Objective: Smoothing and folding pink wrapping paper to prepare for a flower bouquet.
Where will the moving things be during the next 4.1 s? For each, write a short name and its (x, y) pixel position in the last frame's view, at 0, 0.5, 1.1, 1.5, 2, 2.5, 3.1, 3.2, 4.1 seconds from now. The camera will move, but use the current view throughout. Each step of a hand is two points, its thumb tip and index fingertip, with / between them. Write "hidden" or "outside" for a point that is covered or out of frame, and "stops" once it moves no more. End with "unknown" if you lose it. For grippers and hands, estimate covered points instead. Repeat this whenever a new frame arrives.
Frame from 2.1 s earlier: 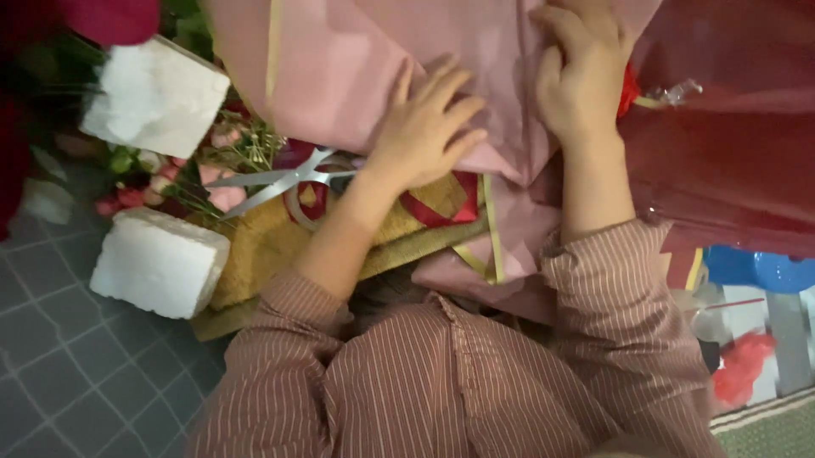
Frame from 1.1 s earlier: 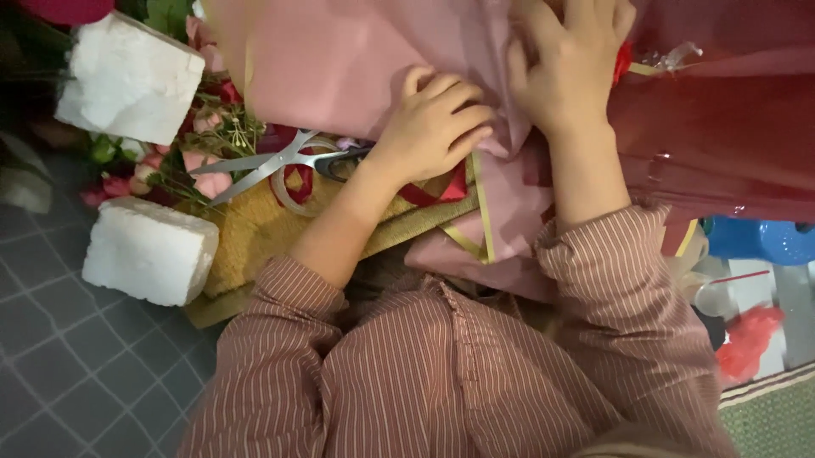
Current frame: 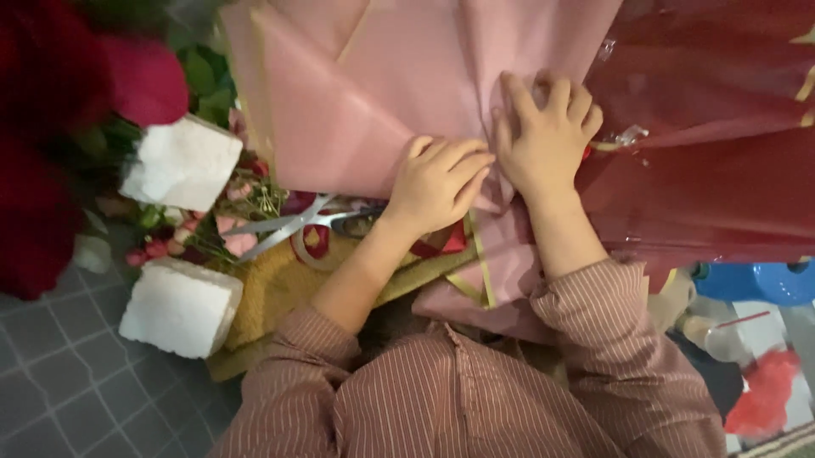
pink wrapping paper with gold edges: (439, 83) (474, 45) (432, 67) (416, 122) (419, 127) (429, 133) (425, 118) (421, 110) (446, 52)
left hand: (484, 166)/(491, 159) (488, 155)/(506, 100) (491, 155)/(496, 114) (485, 144)/(495, 111) (489, 136)/(499, 114) (481, 140)/(501, 117) (483, 140)/(497, 116) (484, 146)/(501, 116) (428, 133)/(428, 120)
right hand: (499, 111)/(506, 79) (513, 109)/(543, 61) (484, 139)/(487, 119) (479, 202)/(502, 208) (489, 199)/(500, 196) (514, 214)/(519, 201) (579, 108)/(544, 86) (541, 62)/(545, 60) (473, 77)/(482, 31)

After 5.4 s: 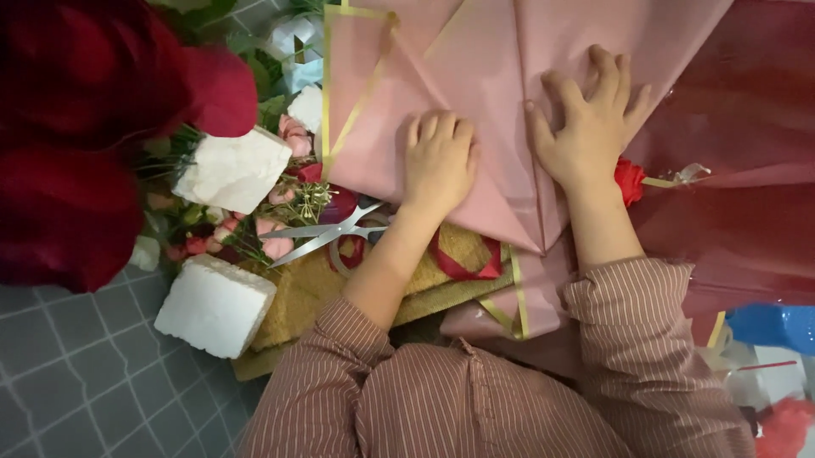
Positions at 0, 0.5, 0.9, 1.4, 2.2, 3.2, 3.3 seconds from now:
left hand: (476, 146)/(468, 136) (482, 148)/(456, 106) (479, 146)/(446, 101) (471, 142)/(443, 108) (448, 158)/(426, 117) stops
right hand: (530, 105)/(544, 80) (532, 103)/(544, 80) (532, 104)/(544, 79) (557, 107)/(544, 81) (562, 118)/(546, 81) (555, 111)/(565, 69) (552, 113)/(560, 77)

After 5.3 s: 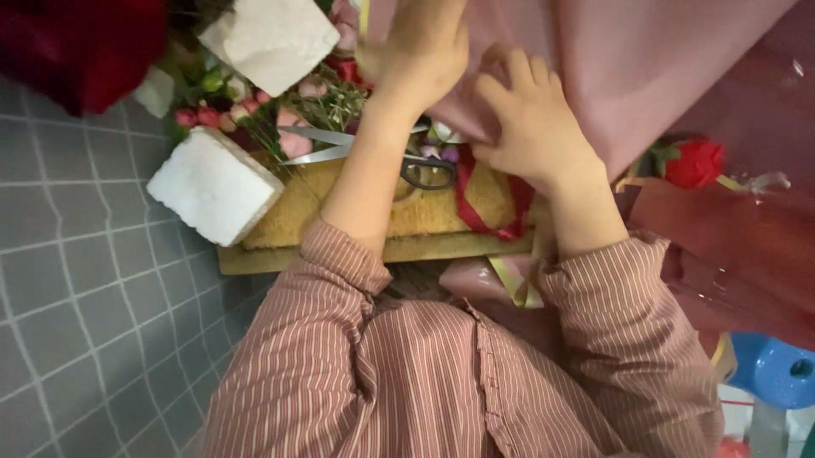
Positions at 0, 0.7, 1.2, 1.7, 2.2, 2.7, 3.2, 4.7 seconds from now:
pink wrapping paper with gold edges: (586, 64) (637, 81) (670, 92) (638, 63) (603, 30) (594, 4) (646, 0) (578, 24)
white tape roll: hidden (407, 41) (407, 41) (407, 41) (407, 41) (403, 40) (398, 38) (509, 89)
pink artificial flower sprig: hidden (536, 100) (558, 67) (552, 89) hidden hidden hidden hidden
left hand: (451, 15)/(467, 0) (512, 74)/(519, 55) (508, 110)/(519, 83) (528, 136)/(542, 122) (520, 141)/(512, 138) (385, 32)/outside (387, 49)/outside (496, 86)/(502, 70)
right hand: (481, 147)/(487, 97) (677, 51)/(713, 14) (744, 43)/(786, 19) unknown

